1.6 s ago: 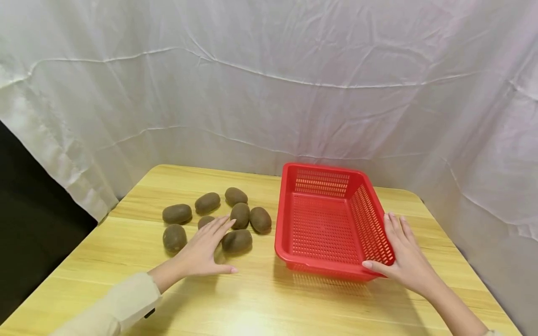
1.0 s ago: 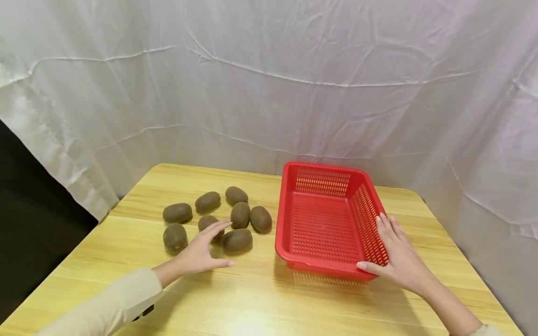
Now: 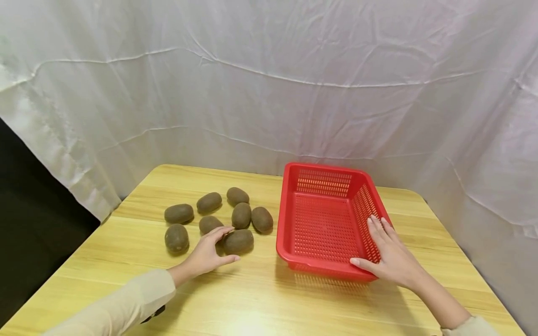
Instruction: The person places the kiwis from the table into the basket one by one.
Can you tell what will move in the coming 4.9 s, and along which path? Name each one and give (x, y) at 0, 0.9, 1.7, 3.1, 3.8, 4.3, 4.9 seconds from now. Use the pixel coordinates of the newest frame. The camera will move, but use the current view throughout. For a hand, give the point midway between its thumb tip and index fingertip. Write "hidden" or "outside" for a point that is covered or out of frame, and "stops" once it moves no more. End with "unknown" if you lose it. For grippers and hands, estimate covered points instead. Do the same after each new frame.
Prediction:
brown kiwi: (239, 241) (239, 241) (238, 241) (238, 229) (241, 218) (247, 213) (254, 208)
left hand: (239, 243) (239, 241) (238, 242) (237, 230) (240, 221) (245, 214) (253, 208)

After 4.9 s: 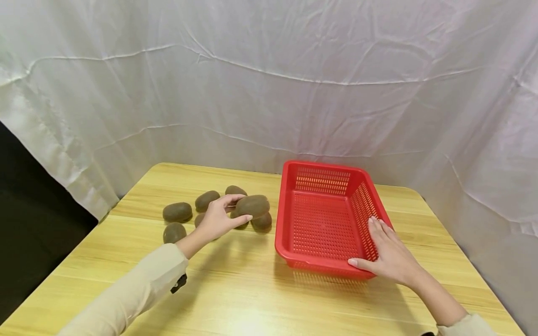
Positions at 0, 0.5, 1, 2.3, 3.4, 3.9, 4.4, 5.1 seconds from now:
brown kiwi: (252, 206) (261, 201) (270, 202) (301, 214) (321, 234) (325, 246) (323, 248) (307, 248)
left hand: (251, 206) (259, 202) (269, 202) (300, 214) (322, 234) (325, 247) (324, 250) (327, 242)

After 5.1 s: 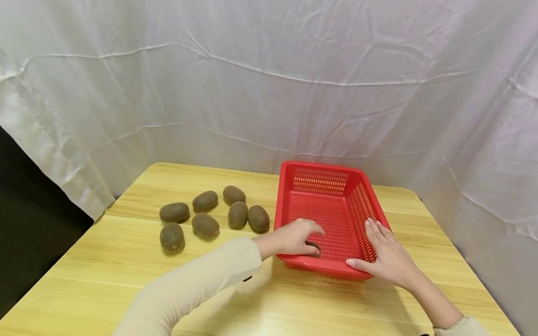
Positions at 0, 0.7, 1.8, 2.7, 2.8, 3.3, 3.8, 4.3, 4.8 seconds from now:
left hand: (325, 243) (300, 217) (260, 199) (246, 208) (245, 209) (241, 211) (240, 212) (240, 211) (241, 207)

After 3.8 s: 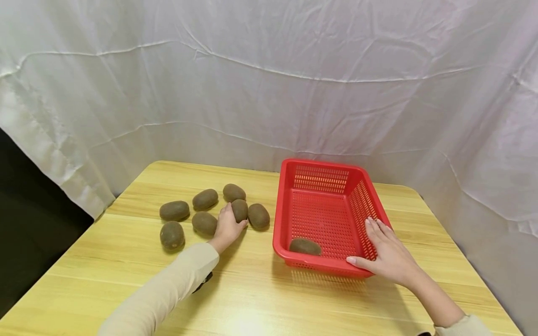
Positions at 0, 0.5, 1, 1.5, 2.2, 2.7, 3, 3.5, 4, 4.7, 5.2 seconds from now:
brown kiwi: (240, 211) (239, 210) (240, 206) (236, 206) (245, 206) (251, 204) (253, 202) (257, 198) (264, 194) (274, 194) (281, 194)
left hand: (240, 210) (240, 210) (241, 205) (239, 206) (246, 207) (252, 204) (254, 202) (257, 198) (264, 193) (275, 192) (283, 194)

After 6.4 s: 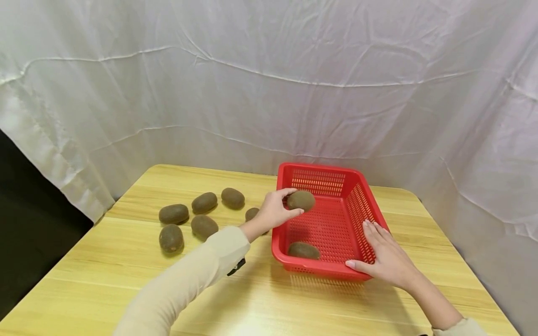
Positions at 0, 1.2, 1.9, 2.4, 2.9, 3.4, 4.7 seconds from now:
brown kiwi: (301, 201) (312, 217) (311, 228) (298, 228) stops
left hand: (303, 200) (316, 218) (315, 227) (312, 210) (298, 196) (289, 197) (261, 208)

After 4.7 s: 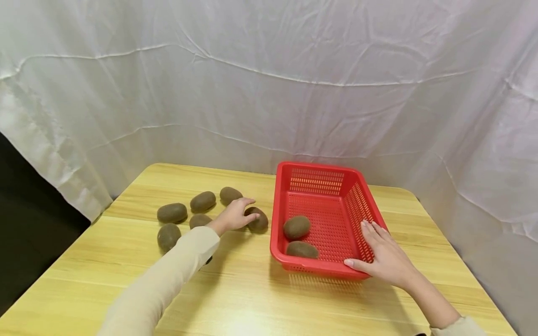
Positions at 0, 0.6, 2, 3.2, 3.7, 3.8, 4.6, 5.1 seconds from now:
brown kiwi: (256, 220) (256, 220) (256, 221) (253, 222) (250, 214) (249, 212) (248, 201) (253, 194)
left hand: (260, 207) (260, 212) (256, 218) (253, 221) (250, 212) (250, 211) (247, 201) (252, 193)

